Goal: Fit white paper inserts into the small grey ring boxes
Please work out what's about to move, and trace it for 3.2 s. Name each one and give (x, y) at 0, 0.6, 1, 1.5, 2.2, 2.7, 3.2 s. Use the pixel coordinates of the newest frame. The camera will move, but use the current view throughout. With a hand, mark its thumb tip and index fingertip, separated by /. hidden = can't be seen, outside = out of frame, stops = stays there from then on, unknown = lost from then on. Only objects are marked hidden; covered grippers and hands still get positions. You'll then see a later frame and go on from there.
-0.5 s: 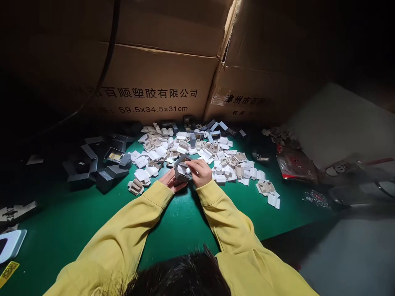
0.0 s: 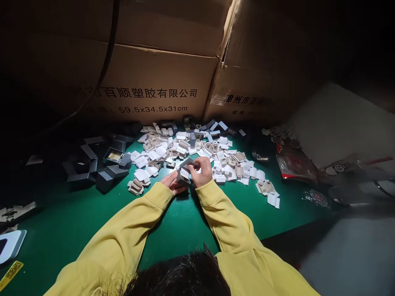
grey hinged ring box: (185, 173) (183, 169) (182, 168) (181, 169) (164, 158) (166, 163) (170, 166)
thin wooden stick: (193, 167) (194, 161) hidden hidden (185, 151) hidden hidden
left hand: (178, 172)/(183, 170) (179, 172)/(180, 166) (178, 172)/(179, 164) (176, 173)/(180, 166) (159, 163)/(165, 157) (160, 163)/(168, 160) (161, 162)/(175, 164)
right hand: (192, 164)/(192, 165) (193, 163)/(191, 163) (180, 176)/(179, 177) (172, 185)/(177, 178) (187, 158)/(185, 154) (195, 143)/(196, 144) unknown

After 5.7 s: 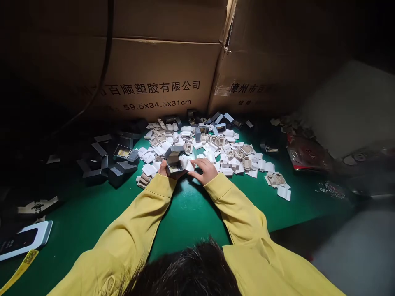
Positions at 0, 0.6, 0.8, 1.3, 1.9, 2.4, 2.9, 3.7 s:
grey hinged ring box: hidden (166, 159) (165, 158) (162, 158) (162, 158) (164, 158) (166, 158) (176, 160)
right hand: (186, 173)/(188, 164) (186, 174)/(187, 161) (188, 171)/(190, 159) (193, 166)/(195, 159) (191, 167)/(193, 159) (190, 169)/(188, 162) (187, 171)/(188, 163) (192, 170)/(188, 159)

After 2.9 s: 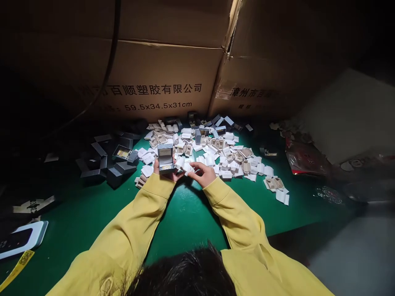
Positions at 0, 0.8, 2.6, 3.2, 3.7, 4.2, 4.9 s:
grey hinged ring box: (166, 160) (176, 162) (182, 167) (184, 165) (185, 163) (188, 164) (182, 163)
white folded paper insert: (185, 165) (189, 165) (190, 169) (201, 162) (193, 164) (193, 166) (186, 166)
left hand: (154, 160)/(169, 154) (167, 161)/(177, 158) (174, 164)/(179, 163) unknown
right hand: (187, 173)/(188, 165) (191, 172)/(188, 161) (188, 176)/(187, 165) (200, 161)/(199, 156) (192, 165)/(191, 160) (189, 167)/(192, 160) (184, 173)/(183, 165)

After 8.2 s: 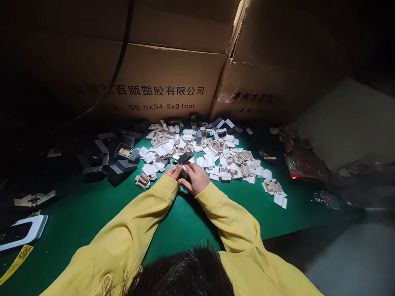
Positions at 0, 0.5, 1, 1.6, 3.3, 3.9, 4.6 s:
grey hinged ring box: (185, 164) (185, 165) (187, 170) (188, 170) (190, 165) (228, 154) (78, 139)
left hand: (181, 165)/(185, 165) (180, 163)/(186, 163) (184, 165)/(186, 164) (188, 168)/(185, 165) (187, 172)/(183, 159) (222, 160)/(218, 146) (96, 140)/(74, 130)
right hand: (177, 179)/(181, 164) (194, 161)/(192, 163) (191, 168)/(191, 167) (189, 166)/(189, 168) unknown

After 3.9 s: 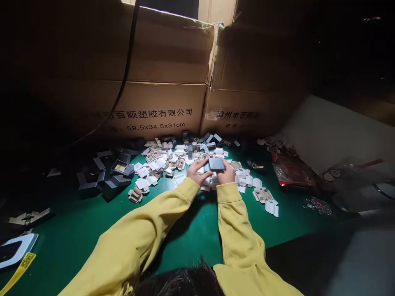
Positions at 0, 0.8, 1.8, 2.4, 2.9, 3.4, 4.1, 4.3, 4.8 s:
grey hinged ring box: (216, 164) (81, 157) (125, 157) stops
grey hinged ring box: (120, 165) (120, 165) (161, 164) (178, 191) (161, 181) (165, 184) stops
white paper insert: hidden (181, 179) (181, 179) (181, 179) (181, 179) (181, 179) (182, 187) (179, 188) (180, 193)
left hand: (211, 171)/(208, 158) (97, 158)/(79, 150) (161, 177)/(164, 173) unknown
right hand: (214, 169)/(214, 158) (213, 166)/(220, 154) (181, 179)/(182, 188) (174, 188)/(183, 183) (194, 174)/(194, 178) (186, 177)/(185, 179) (185, 180)/(183, 178) (182, 185)/(180, 182) (180, 189)/(177, 189)

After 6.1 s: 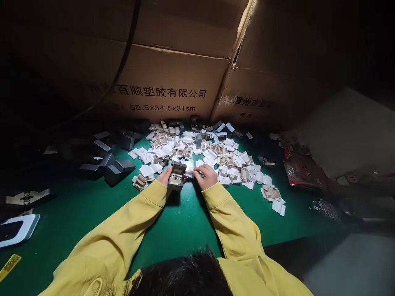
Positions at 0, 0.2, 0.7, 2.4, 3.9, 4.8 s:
white paper insert: hidden hidden hidden hidden (197, 170) (185, 175)
thin wooden stick: (197, 172) (196, 169) (189, 181) hidden hidden hidden
right hand: (193, 170)/(192, 171) (194, 169)/(192, 169) (181, 178)/(180, 180) (178, 181)/(180, 180) (201, 167)/(200, 167) (192, 174)/(187, 174)

